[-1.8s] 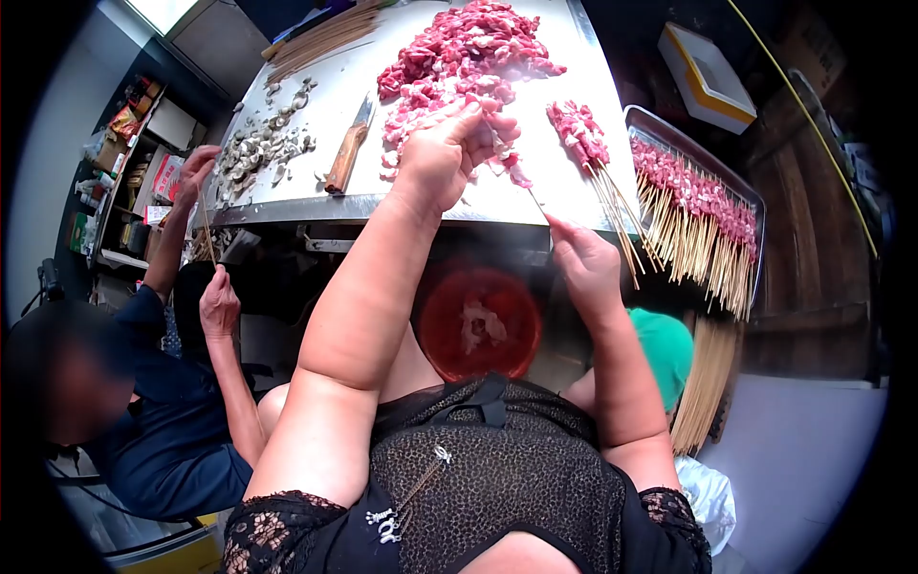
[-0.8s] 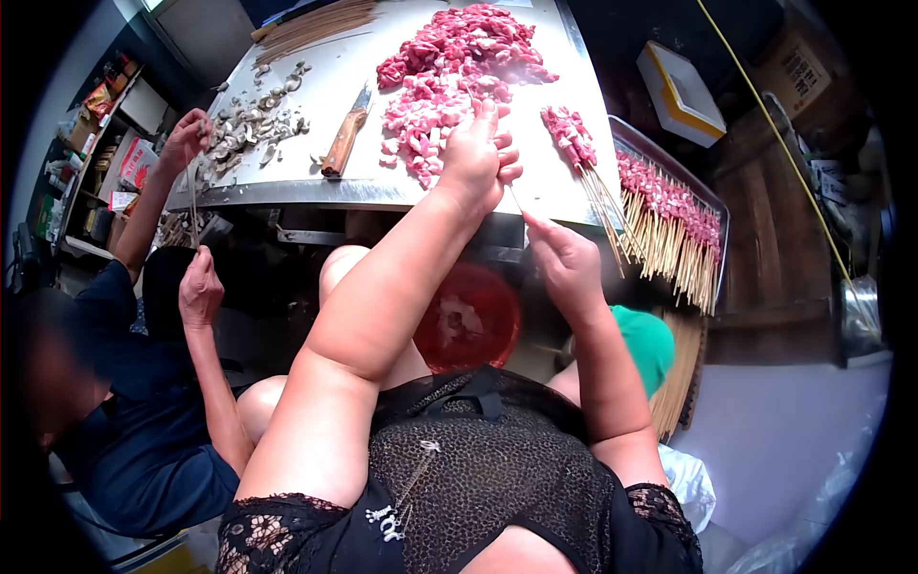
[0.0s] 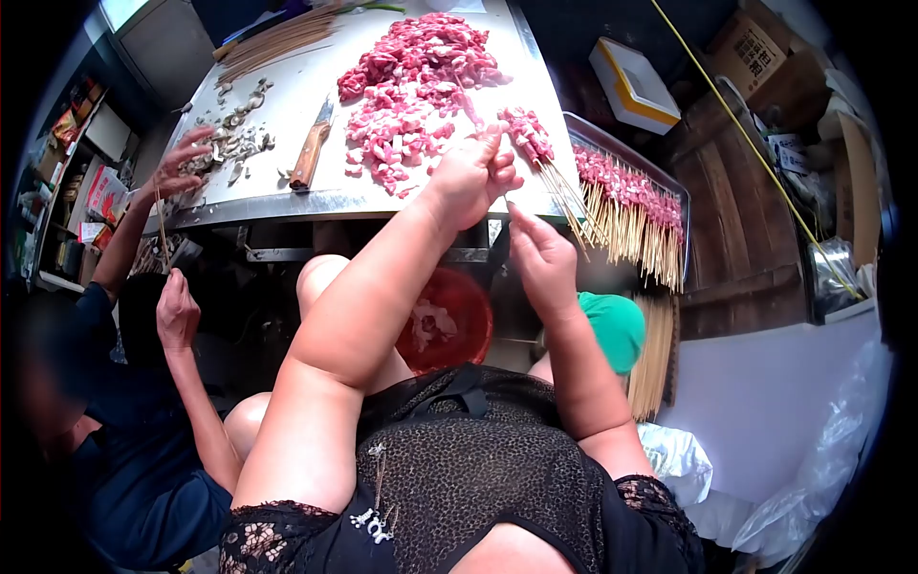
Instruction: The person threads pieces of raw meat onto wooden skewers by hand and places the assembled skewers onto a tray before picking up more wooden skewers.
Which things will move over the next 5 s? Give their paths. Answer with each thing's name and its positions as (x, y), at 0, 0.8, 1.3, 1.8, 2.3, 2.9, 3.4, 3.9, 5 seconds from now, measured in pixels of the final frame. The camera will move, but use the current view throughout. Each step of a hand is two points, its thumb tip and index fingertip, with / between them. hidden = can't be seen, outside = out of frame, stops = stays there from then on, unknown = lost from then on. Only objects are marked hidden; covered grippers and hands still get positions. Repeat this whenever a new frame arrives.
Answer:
bunch of meat skewers: (542, 162) (544, 158) (680, 213) hidden hidden hidden hidden hidden hidden
bundle of bare wooden skewers: hidden hidden hidden hidden (674, 348) (631, 148) (513, 179) (533, 181) (525, 181)
left hand: (491, 127)/(512, 134) (492, 130)/(493, 124) (526, 177)/(525, 159) (525, 149)/(525, 130) (430, 96)/(428, 90) (424, 97)/(436, 98) (423, 98)/(438, 101) (418, 96)/(430, 92) (429, 103)/(446, 102)
right hand: (517, 228)/(513, 209) (580, 220)/(587, 217) (674, 242)/(672, 242) (663, 360)/(665, 364) (667, 373)/(670, 376) (615, 194)/(607, 191) (515, 224)/(505, 226) (519, 229)/(513, 220) (516, 224)/(510, 217)

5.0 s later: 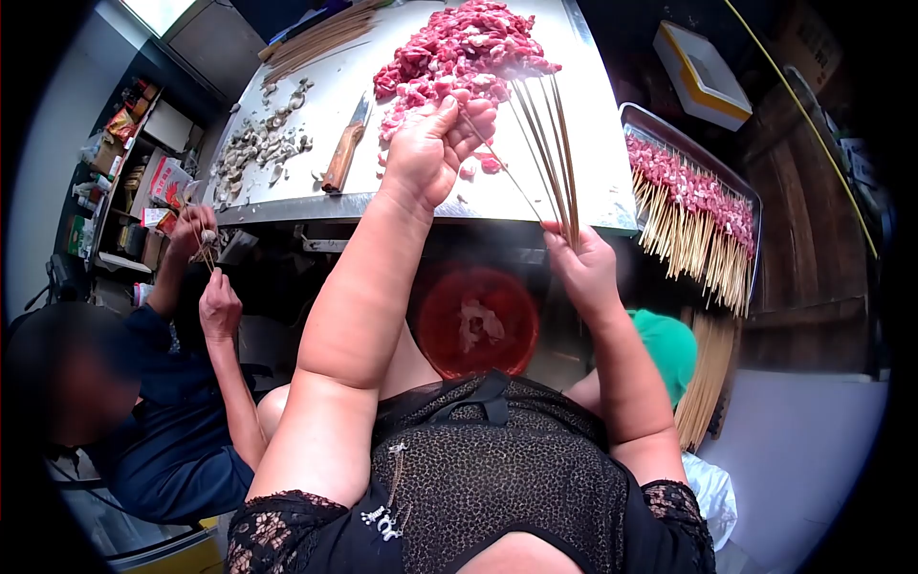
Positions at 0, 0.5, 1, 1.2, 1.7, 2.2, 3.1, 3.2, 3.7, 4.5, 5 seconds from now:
bundle of bare wooden skewers: (564, 187) (568, 184) (566, 184) (578, 178) (609, 164) (606, 174) (551, 186) (551, 185) (558, 186) (560, 186) (570, 179)
wooden skewer with meat: (505, 169) (507, 170) (509, 169) (506, 169) (554, 149) (551, 154) (494, 173) (494, 172) (502, 170) (504, 171) (510, 168)
left hand: (447, 102)/(467, 99) (463, 102)/(479, 97) (444, 96)/(467, 95) (449, 103)/(474, 100) (478, 117)/(480, 116) (487, 150)/(480, 148) (418, 88)/(439, 97) (420, 89)/(440, 96) (437, 99)/(456, 99) (437, 100)/(455, 101) (455, 102)/(474, 101)

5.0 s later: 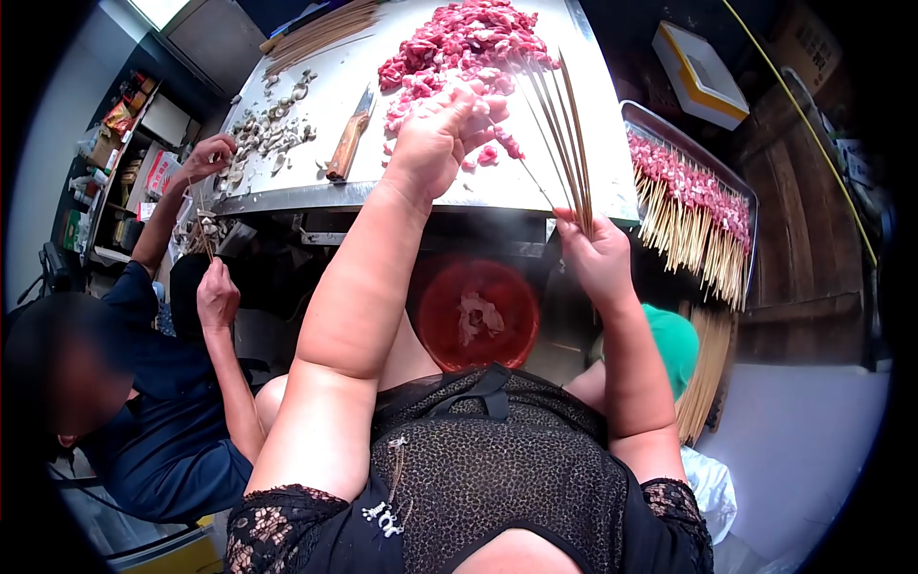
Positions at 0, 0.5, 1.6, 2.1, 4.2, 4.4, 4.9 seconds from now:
bundle of bare wooden skewers: (575, 169) (576, 167) (621, 155) (606, 160) (596, 158) (598, 155) (585, 163)
wooden skewer with meat: (518, 156) (519, 154) (568, 145) (556, 149) (548, 151) (548, 149) (534, 156)
left hand: (466, 91)/(484, 91) (490, 108)/(507, 108) (487, 118)/(483, 119) (471, 107)/(471, 97) (440, 102)/(442, 95) (430, 108)/(434, 101) (437, 87)/(436, 79)
right hand: (562, 224)/(556, 214) (557, 221)/(550, 211) (587, 209)/(581, 197) (578, 210)/(570, 200) (571, 210)/(563, 201) (572, 210)/(564, 200) (564, 215)/(557, 206)

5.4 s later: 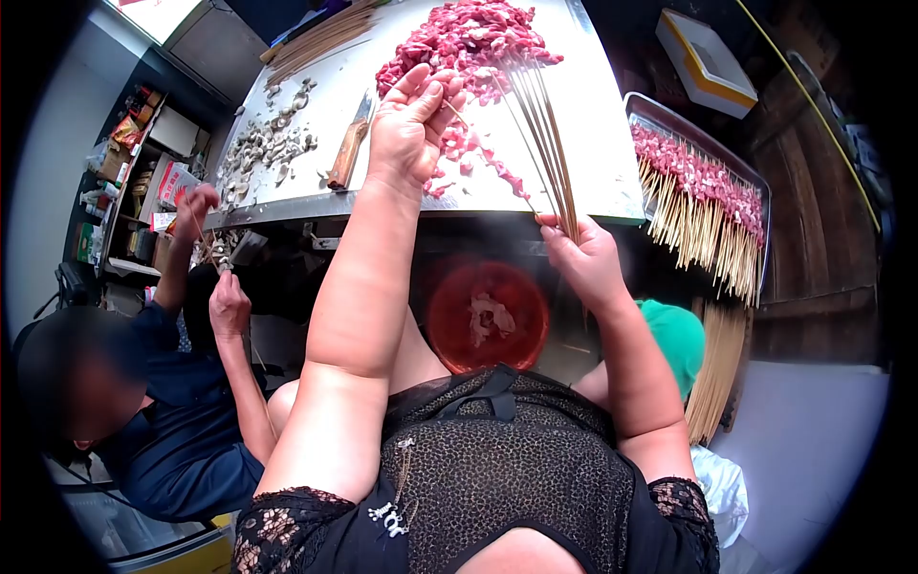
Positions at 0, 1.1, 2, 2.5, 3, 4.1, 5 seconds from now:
bundle of bare wooden skewers: hidden (564, 166) (558, 168) (560, 168) (565, 166) (562, 161) (628, 132)
wooden skewer with meat: (499, 168) (512, 157) (505, 161) (507, 160) (505, 162) (512, 162) (588, 126)
left hand: (433, 86)/(428, 70) (424, 88)/(449, 87) (431, 92)/(455, 87) (435, 93)/(459, 93) (440, 96)/(468, 96) (469, 102)/(502, 111) (389, 77)/(420, 77)

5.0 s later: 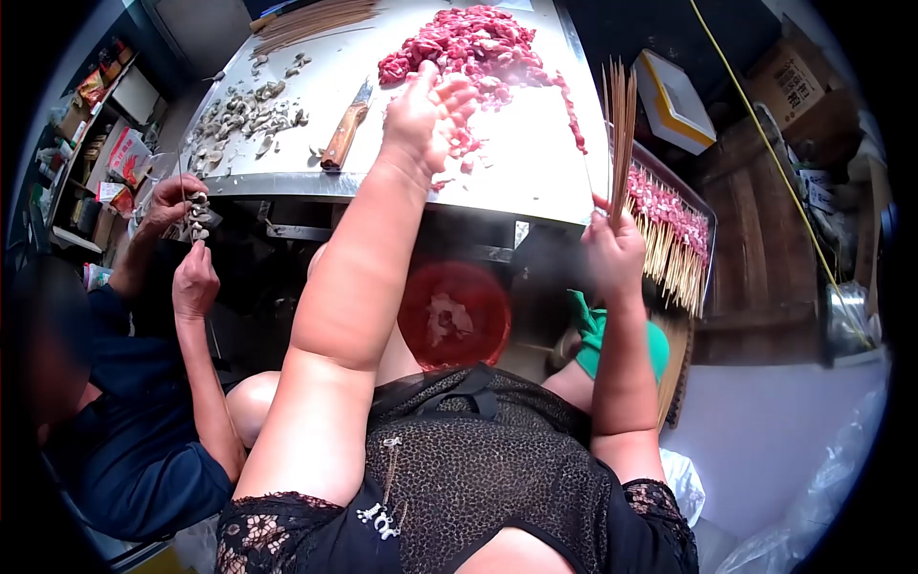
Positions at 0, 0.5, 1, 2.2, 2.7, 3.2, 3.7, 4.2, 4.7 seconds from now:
bundle of bare wooden skewers: (621, 158) (718, 223) (594, 214) (575, 161) (547, 164) (559, 172) stops
wooden skewer with meat: (581, 146) (579, 173) stops
left hand: (425, 65)/(445, 73) (405, 65)/(405, 58) (447, 95)/(450, 86) (484, 86)/(484, 94) (472, 90)/(484, 88) (459, 82)/(474, 84) (460, 85)/(477, 87) (483, 96)/(501, 101) (465, 85)/(480, 85)
right hand: (596, 215)/(592, 199) (670, 274)/(663, 259) (559, 283)/(538, 283) (569, 210)/(551, 222) (549, 224)/(537, 233) (547, 230)/(543, 224) stops

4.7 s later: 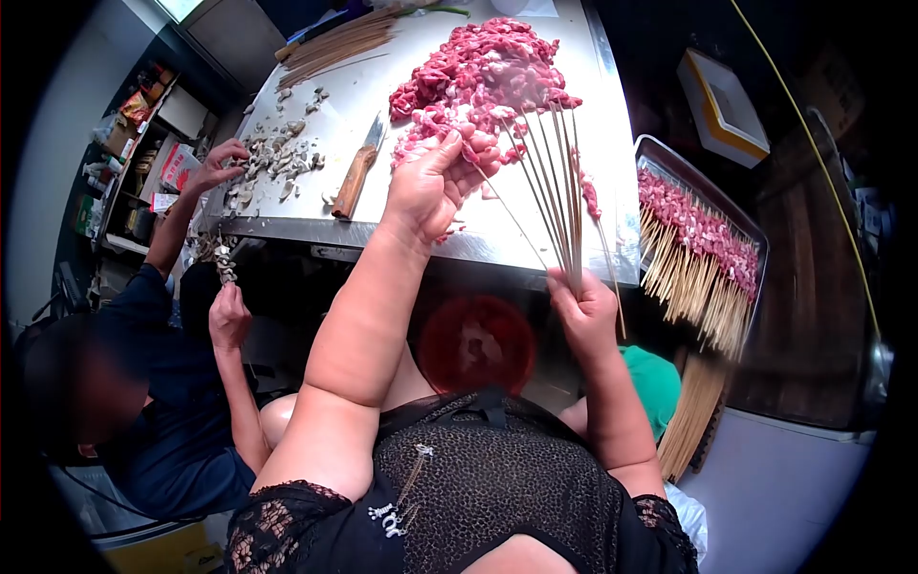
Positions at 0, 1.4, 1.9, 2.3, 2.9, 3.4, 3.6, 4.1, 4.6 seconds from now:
bundle of bare wooden skewers: (564, 218) (565, 216) (553, 217) (561, 210) (561, 214) (585, 206) (589, 207) (565, 216) (562, 215)
wooden skewer with meat: (509, 212) (510, 213) (499, 222) (503, 207) (501, 210) (526, 190) (531, 190) (503, 209) (502, 208)
left hand: (450, 136)/(470, 130) (459, 138)/(480, 137) (465, 155)/(484, 164) (445, 139)/(474, 124) (446, 144)/(472, 136) (486, 161)/(497, 157) (495, 198)/(496, 192) (446, 136)/(463, 137) (430, 130)/(448, 130)
right hand: (552, 283)/(552, 275) (551, 282)/(550, 272) (534, 286)/(530, 276) (544, 275)/(539, 266) (545, 279)/(540, 269) (558, 265)/(552, 256) (562, 265)/(556, 255) (547, 278)/(542, 268) (545, 279)/(539, 271)

